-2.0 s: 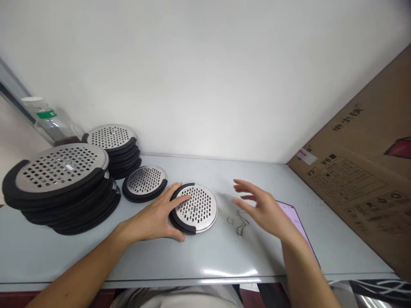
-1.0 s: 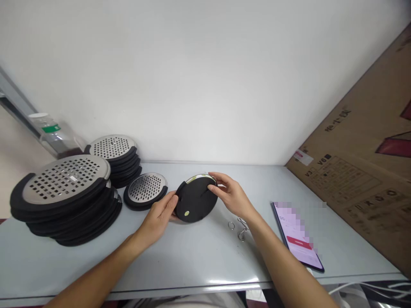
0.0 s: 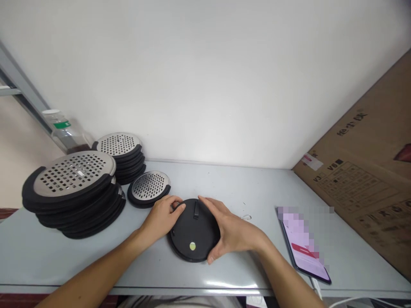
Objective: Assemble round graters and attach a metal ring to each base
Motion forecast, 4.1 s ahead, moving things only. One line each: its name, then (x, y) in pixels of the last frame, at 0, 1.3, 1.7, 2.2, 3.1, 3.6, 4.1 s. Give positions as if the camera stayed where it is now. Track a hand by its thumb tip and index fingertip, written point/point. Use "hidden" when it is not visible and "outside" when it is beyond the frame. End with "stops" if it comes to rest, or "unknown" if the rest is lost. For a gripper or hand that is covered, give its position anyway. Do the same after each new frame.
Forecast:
round steel grater with black base: (194, 230) (194, 206) (195, 207) (204, 207) stops
left hand: (184, 203)/(184, 204) (187, 208)/(183, 193) (193, 221)/(199, 199) (199, 234)/(190, 188) (197, 232)/(189, 190) stops
right hand: (212, 265)/(201, 197) (210, 208)/(210, 189) (212, 201)/(209, 184) (219, 191)/(213, 193) (222, 189)/(219, 194) (221, 187)/(215, 193) (220, 187)/(214, 193)

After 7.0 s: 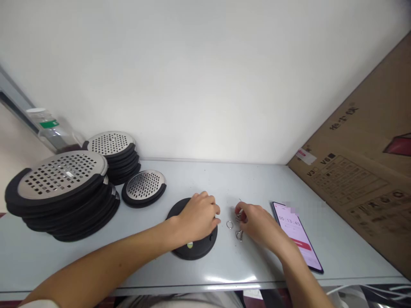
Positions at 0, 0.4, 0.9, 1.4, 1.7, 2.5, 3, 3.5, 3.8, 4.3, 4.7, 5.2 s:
small metal ring: (229, 224) (230, 226) (213, 206) (188, 200) (187, 199) (188, 201) (188, 197) (187, 196) (189, 198) (189, 200) (190, 199) (193, 204)
small metal clip hook: (239, 216) (237, 218) (220, 190) (194, 199) (193, 199) (193, 202) (198, 194) (199, 194) (199, 194) (196, 197) (195, 199) (197, 202)
left hand: (221, 220)/(219, 217) (232, 229)/(231, 224) (216, 207)/(213, 207) (188, 200)/(189, 203) (188, 199)/(189, 203) (190, 201)/(192, 206) (190, 200)/(191, 201) (185, 193)/(191, 189) (188, 200)/(190, 193) (192, 205)/(194, 194) (191, 204)/(194, 195) (193, 207)/(200, 200)
right hand: (249, 223)/(238, 217) (246, 221)/(237, 221) (221, 187)/(220, 186) (196, 199)/(197, 198) (197, 201)/(196, 200) (197, 204)/(186, 200) (204, 199)/(196, 195) (204, 198)/(197, 194) (204, 199)/(196, 195) (201, 201)/(192, 201) stops

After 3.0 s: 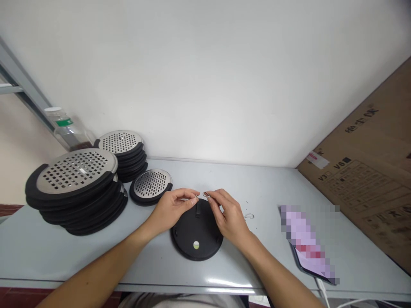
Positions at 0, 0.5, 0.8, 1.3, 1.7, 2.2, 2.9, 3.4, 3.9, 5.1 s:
small metal ring: (196, 197) (194, 196) (196, 198) (197, 200) (197, 199) (200, 205) stops
small metal clip hook: (205, 195) (206, 195) (206, 195) (203, 198) (202, 199) (204, 203) stops
left hand: (197, 200)/(198, 202) (192, 193)/(198, 189) (195, 200)/(197, 193) (199, 206)/(201, 195) (198, 204)/(201, 195) (200, 208)/(207, 201) (201, 204)/(205, 198) (200, 205)/(207, 199) (201, 207)/(207, 200) (200, 209)/(208, 201)
right hand: (211, 200)/(203, 196) (211, 199)/(204, 195) (211, 200)/(203, 195) (208, 202)/(199, 202) (207, 202)/(198, 202) (207, 204)/(197, 203) (207, 203)/(201, 202) (204, 205)/(203, 214) (203, 208)/(206, 215) (206, 206)/(203, 218)

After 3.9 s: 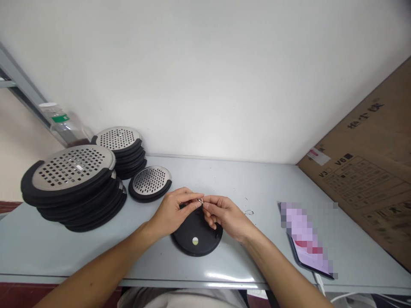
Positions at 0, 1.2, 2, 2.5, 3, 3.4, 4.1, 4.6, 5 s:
small metal clip hook: (203, 201) (203, 203) (201, 198) (201, 197) (205, 203) (210, 199) (211, 199) (214, 201) (213, 202)
left hand: (200, 203)/(206, 197) (199, 206)/(207, 198) (195, 198)/(201, 192) (196, 195)/(197, 199) (197, 201)/(201, 202) (196, 196)/(198, 196) (194, 194)/(197, 195) stops
right hand: (202, 204)/(205, 212) (205, 202)/(202, 214) (204, 201)/(200, 210) (202, 201)/(198, 204) (202, 208)/(196, 195) (210, 196)/(200, 196) (207, 199)/(199, 194) stops

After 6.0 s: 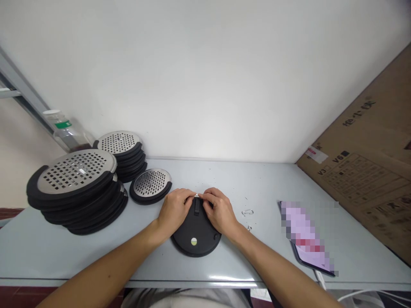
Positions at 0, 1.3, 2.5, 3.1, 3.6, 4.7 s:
right hand: (207, 201)/(196, 197) (206, 201)/(198, 202) (205, 200)/(201, 199) (207, 198)/(202, 201) (208, 197)/(202, 201) (209, 198)/(207, 204)

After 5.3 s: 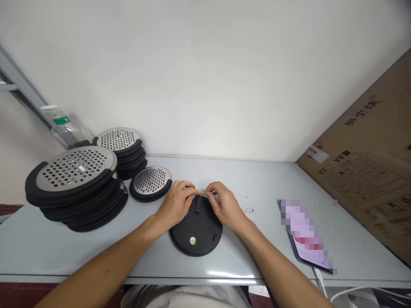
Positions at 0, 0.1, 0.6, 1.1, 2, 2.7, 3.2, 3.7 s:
round steel grater with black base: (196, 226) (198, 226) (201, 238) (192, 234) (195, 236) (194, 234) (198, 227) (199, 235)
small metal ring: (201, 193) (201, 192) (201, 192) (200, 192) (191, 196) (195, 197) (197, 197) (199, 197)
left hand: (193, 194)/(202, 194) (195, 195)/(204, 194) (207, 198)/(206, 206) (201, 187)/(206, 193) (197, 190)/(197, 189) (198, 185)/(200, 180) (199, 200)/(199, 191) (201, 211)/(204, 193)
right hand: (210, 192)/(206, 194) (209, 191)/(206, 193) (207, 195)/(205, 199) (212, 183)/(195, 186) (202, 216)/(203, 212) (202, 212)/(203, 211) (206, 206)/(203, 193) (208, 200)/(203, 190)

